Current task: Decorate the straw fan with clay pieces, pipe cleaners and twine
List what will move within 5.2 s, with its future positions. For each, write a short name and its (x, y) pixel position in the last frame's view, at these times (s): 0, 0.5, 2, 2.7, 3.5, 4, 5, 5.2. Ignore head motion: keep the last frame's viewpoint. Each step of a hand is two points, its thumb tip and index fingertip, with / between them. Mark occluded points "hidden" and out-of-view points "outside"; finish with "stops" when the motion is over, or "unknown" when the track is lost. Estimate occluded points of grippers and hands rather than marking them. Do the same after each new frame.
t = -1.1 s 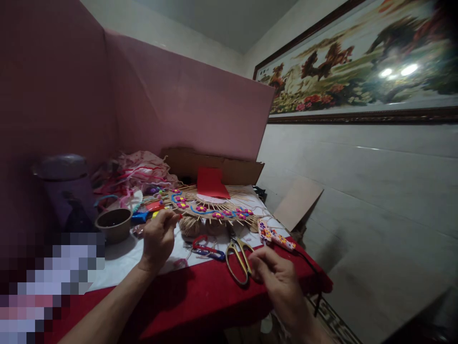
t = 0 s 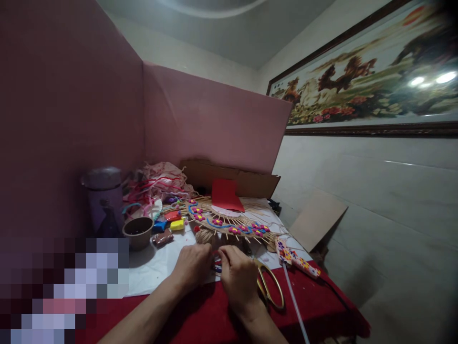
twisted pale pink pipe cleaner: hidden hidden hidden (225, 179) (247, 212) (248, 208) (240, 199) (241, 201)
thin length of twine: (216, 253) (226, 266) hidden (187, 282) (191, 282) (191, 279) (193, 282) (195, 282)
left hand: (211, 252)/(209, 258) (203, 252)/(204, 256) (186, 256)/(191, 254) (192, 222)/(198, 214) (213, 236)/(214, 246) (209, 233)/(213, 234) (213, 239)/(206, 253) (215, 243)/(204, 254)
right hand: (224, 251)/(219, 254) (222, 216)/(223, 230) (187, 182)/(189, 179) (202, 199)/(210, 195) (234, 202)/(236, 209) (230, 203)/(232, 208) (220, 207)/(219, 213) (222, 207)/(223, 214)

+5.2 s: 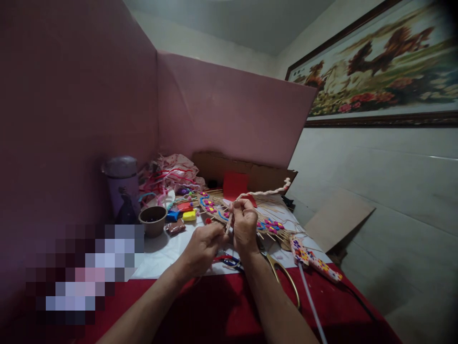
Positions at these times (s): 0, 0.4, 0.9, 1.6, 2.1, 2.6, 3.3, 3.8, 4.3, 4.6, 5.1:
twisted pale pink pipe cleaner: (255, 194) (265, 200) (269, 209) (242, 266) (268, 218) (247, 252) (231, 271) (243, 274) (257, 254) (252, 254) (224, 242)
thin length of twine: (206, 271) (207, 269) (206, 269) (202, 272) (205, 270) (207, 264) (205, 269) (204, 268) (206, 268) (206, 268) (211, 229)
left hand: (226, 235)/(215, 246) (226, 234)/(223, 246) (224, 235)/(230, 238) (211, 218)/(207, 218) (213, 219)/(213, 216) (214, 221)/(212, 227) (214, 220)/(211, 225) (218, 216)/(215, 223) (219, 218)/(217, 221) (216, 215)/(216, 219) (223, 199)/(222, 205)
right hand: (235, 199)/(235, 206) (238, 200)/(238, 207) (236, 202)/(233, 210) (212, 219)/(207, 219) (217, 210)/(218, 214) (214, 211)/(216, 216) (215, 213)/(215, 217) (216, 213)/(217, 216) (220, 208)/(221, 212) (218, 208)/(219, 212) (224, 205)/(221, 206)

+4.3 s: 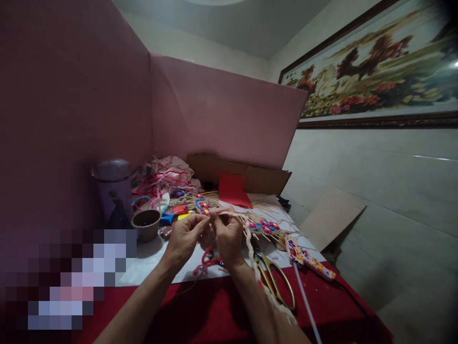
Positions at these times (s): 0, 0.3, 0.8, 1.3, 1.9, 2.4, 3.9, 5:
twisted pale pink pipe cleaner: (251, 256) (246, 256) (219, 245) (251, 242) (252, 224) (266, 215) (254, 225) (250, 226)
thin length of twine: (200, 272) (200, 272) (205, 232) (216, 238) hidden hidden hidden hidden
left hand: (213, 221)/(211, 224) (211, 218)/(210, 221) (217, 201)/(216, 207) (243, 195)/(234, 198) (250, 183)/(242, 194) (240, 195)/(240, 195) (253, 189)/(248, 196) (248, 191)/(246, 194)
right hand: (214, 211)/(215, 214) (212, 211)/(214, 214) (218, 207)/(216, 208) (241, 197)/(240, 199) (245, 198)/(241, 196) (243, 201)/(239, 201) (254, 196)/(249, 197) (252, 196)/(249, 198)

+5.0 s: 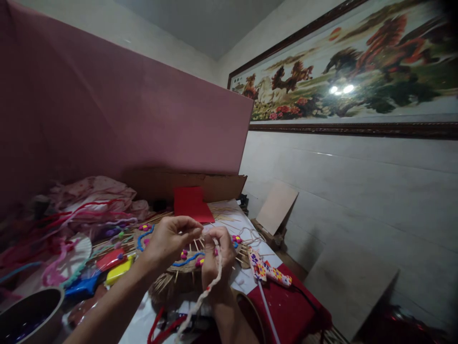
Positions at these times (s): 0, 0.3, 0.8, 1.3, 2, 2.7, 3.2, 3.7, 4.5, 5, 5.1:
twisted pale pink pipe cleaner: (210, 287) (210, 291) (209, 286) (219, 286) (215, 289) (209, 282) (229, 274) (202, 286) (192, 296) (189, 295) (189, 293)
left hand: (205, 232)/(203, 234) (201, 236)/(197, 241) (208, 232)/(204, 236) (203, 234)/(201, 240) (204, 232)/(205, 238) (206, 229)/(201, 232) (201, 229)/(196, 235) (187, 232)/(186, 236) (187, 241)/(186, 251) (199, 232)/(190, 233) (200, 231)/(193, 233)
right hand: (210, 236)/(207, 239) (207, 238)/(204, 241) (209, 239)/(205, 242) (208, 238)/(206, 241) (210, 238)/(205, 240) (209, 238)/(205, 238) (207, 233)/(205, 233) (195, 233)/(195, 239) (192, 244)/(187, 252) (191, 239)/(190, 249) (191, 240)/(190, 250)

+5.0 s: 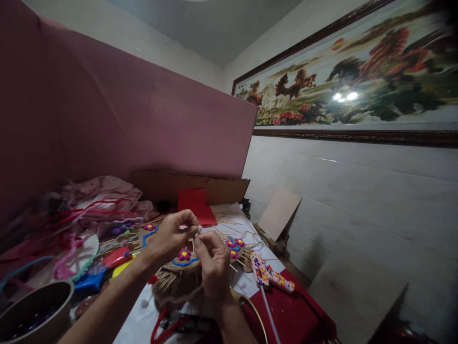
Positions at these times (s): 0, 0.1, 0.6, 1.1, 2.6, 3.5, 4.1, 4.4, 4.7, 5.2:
twisted pale pink pipe cleaner: (195, 291) (194, 290) (195, 293) (194, 289) (199, 290) (206, 305) (203, 296) (198, 302) (201, 299) (208, 293)
left hand: (205, 231)/(196, 232) (205, 230)/(199, 232) (197, 228)/(196, 234) (203, 233)/(199, 237) (201, 232)/(196, 236) (195, 238)/(190, 248) (200, 230)/(197, 235) (202, 227)/(196, 235) (205, 231)/(203, 230) (206, 232)/(203, 237)
right hand: (197, 238)/(196, 248) (197, 238)/(196, 248) (196, 238)/(193, 246) (198, 235)/(198, 241) (203, 235)/(199, 240) (197, 239)/(194, 242) (198, 234)/(195, 241) (198, 236)/(194, 237) (201, 239)/(194, 240) (207, 231)/(203, 238)

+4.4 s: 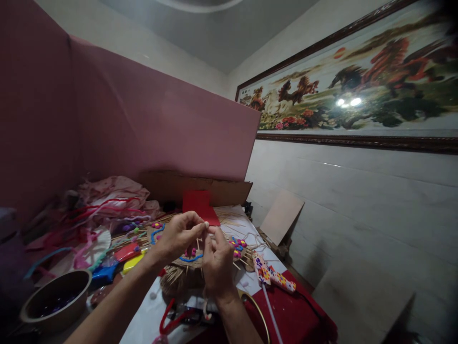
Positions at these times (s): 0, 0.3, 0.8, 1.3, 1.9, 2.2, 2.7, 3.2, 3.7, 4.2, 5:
twisted pale pink pipe cleaner: (205, 291) (208, 289) (215, 284) (212, 285) (214, 285) (213, 288) (210, 292) (206, 292) (209, 292) (212, 288) (211, 284)
left hand: (209, 224)/(203, 231) (212, 227)/(210, 227) (213, 228)/(210, 234) (212, 228)/(209, 235) (213, 230)/(210, 237) (211, 226)/(208, 232) (202, 238)/(200, 245) (210, 228)/(205, 233) (211, 231)/(208, 233) (208, 235)/(207, 237) (210, 233)/(211, 237)
right hand: (205, 233)/(201, 233) (207, 236)/(201, 236) (213, 228)/(209, 235) (211, 230)/(208, 237) (212, 231)/(211, 239) (209, 233)/(205, 237) (207, 238)/(204, 243) (206, 236)/(201, 240) (208, 236)/(201, 240) (208, 233)/(205, 240) (213, 234)/(210, 240)

